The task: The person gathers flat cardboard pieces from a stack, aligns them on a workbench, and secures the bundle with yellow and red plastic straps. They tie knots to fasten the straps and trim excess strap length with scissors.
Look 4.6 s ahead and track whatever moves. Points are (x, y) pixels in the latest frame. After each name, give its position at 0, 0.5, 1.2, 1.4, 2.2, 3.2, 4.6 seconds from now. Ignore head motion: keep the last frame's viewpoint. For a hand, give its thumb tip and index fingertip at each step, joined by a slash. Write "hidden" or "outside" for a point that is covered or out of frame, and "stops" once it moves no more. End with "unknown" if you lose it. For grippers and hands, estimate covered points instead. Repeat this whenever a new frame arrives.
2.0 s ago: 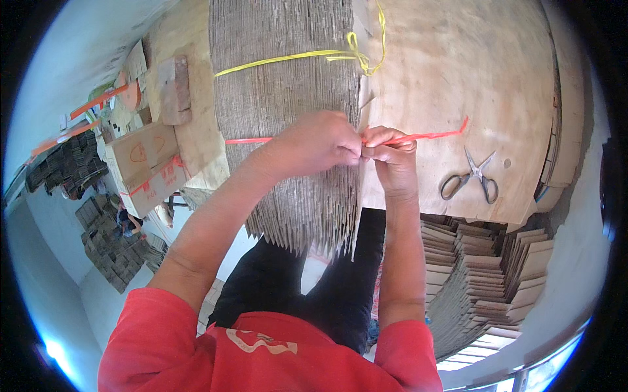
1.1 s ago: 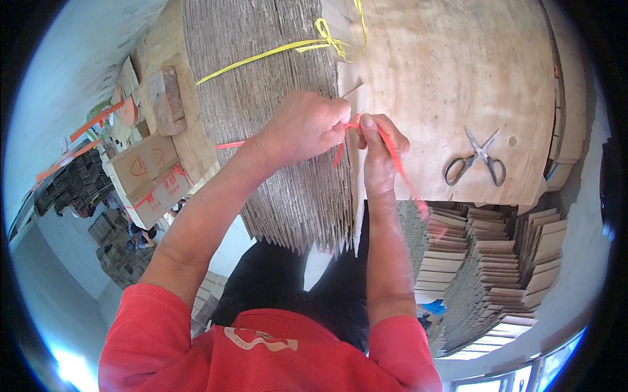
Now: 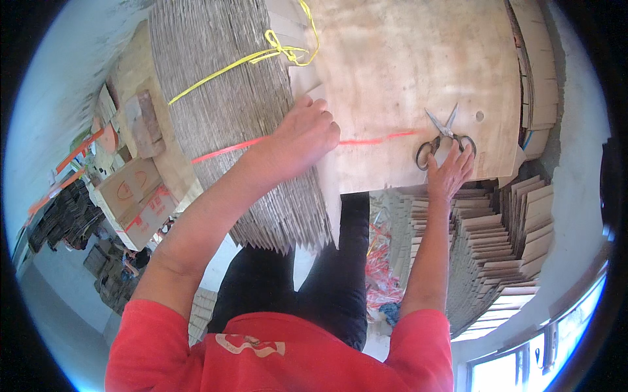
metal scissors with dark handles: (446, 136) (446, 145) (334, 160) (331, 157) (344, 154) (352, 119) (310, 74)
red plastic strap: (365, 141) (363, 83) (390, 73) (393, 74) (424, 97) hidden hidden
yellow plastic strap: (314, 27) (314, 27) (314, 27) (314, 27) (314, 27) outside outside
left hand: (323, 138)/(322, 134) (338, 106)/(343, 105) (364, 96)/(357, 100) (366, 99)/(360, 102) (374, 112)/(374, 108) outside outside
right hand: (432, 156)/(458, 142) (434, 162)/(450, 149) (318, 182)/(335, 152) (314, 173)/(330, 145) (326, 157)/(333, 150) (351, 133)/(350, 122) (296, 96)/(314, 81)

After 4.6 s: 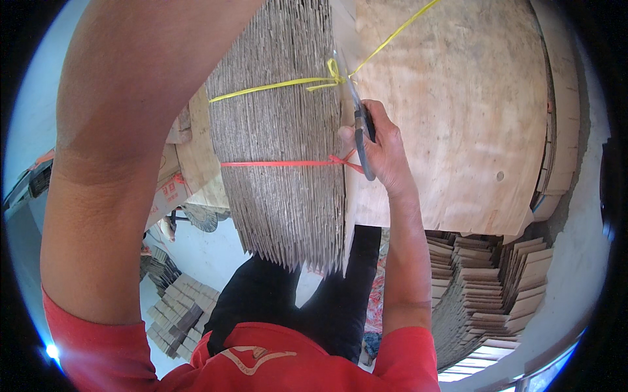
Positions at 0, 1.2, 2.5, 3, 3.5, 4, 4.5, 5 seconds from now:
metal scissors with dark handles: (360, 114) (443, 143) (443, 153) stops
red plastic strap: hidden hidden (293, 343) (171, 391) (186, 378) (196, 371) (134, 359) (122, 359)
yellow plastic strap: (397, 32) (482, 18) (225, 235) (184, 347) (156, 333) (193, 351) (193, 362) (187, 357)
left hand: (490, 12)/(468, 7) (488, 30)/(461, 17) (156, 274)/(150, 234) (142, 333)/(139, 309) (102, 342)/(95, 327) (129, 373)/(129, 365) (136, 366)/(137, 362) (128, 365)/(127, 363)
right hand: (340, 130)/(358, 117) (426, 152)/(441, 152) (287, 333)/(250, 313) (167, 389)/(186, 381) (186, 378)/(210, 382) (176, 361)/(189, 354) (142, 372)/(132, 359) (127, 364)/(128, 358)

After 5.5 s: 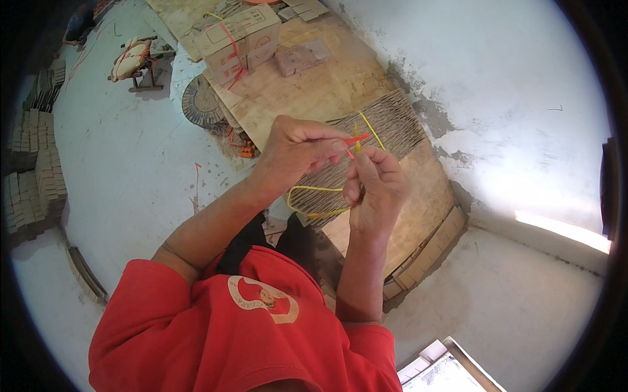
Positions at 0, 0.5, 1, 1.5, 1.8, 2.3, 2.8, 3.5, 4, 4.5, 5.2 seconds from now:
red plastic strap: (351, 140) (290, 174) (346, 133) (351, 168) (292, 200) (291, 208) (356, 169) (342, 148) (303, 208) (295, 203) (322, 184)
yellow plastic strap: (309, 188) (330, 189) (342, 159) (333, 201) (336, 191) (337, 197) (327, 190) (329, 203) (316, 204) (327, 198) (311, 211)
left hand: (344, 144)/(348, 142) (325, 131)/(323, 136) (335, 133)/(333, 138) (343, 161)/(340, 165) (346, 165)/(347, 168) (351, 178)/(350, 176) (348, 167)/(345, 171) (331, 150)/(329, 153) (337, 157)/(336, 164) (318, 161)/(329, 161) (317, 179)/(321, 179)
right hand: (363, 154)/(359, 152) (356, 177)/(358, 165) (353, 172)/(359, 160) (351, 166)/(358, 159) (349, 157)/(355, 149) (351, 166)/(359, 161) (371, 164)/(366, 180) (350, 166)/(346, 171) (353, 158)/(346, 177) (336, 162)/(353, 180) (336, 183)/(348, 202)

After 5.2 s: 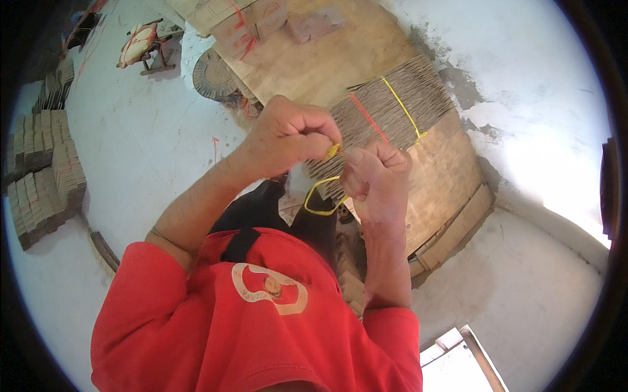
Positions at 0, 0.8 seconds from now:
red plastic strap: (332, 152) (230, 204)
yellow plastic strap: (319, 184) (326, 248)
left hand: (326, 147)/(331, 146) (260, 254)/(267, 259)
right hand: (348, 150)/(364, 173) (342, 236)/(349, 255)

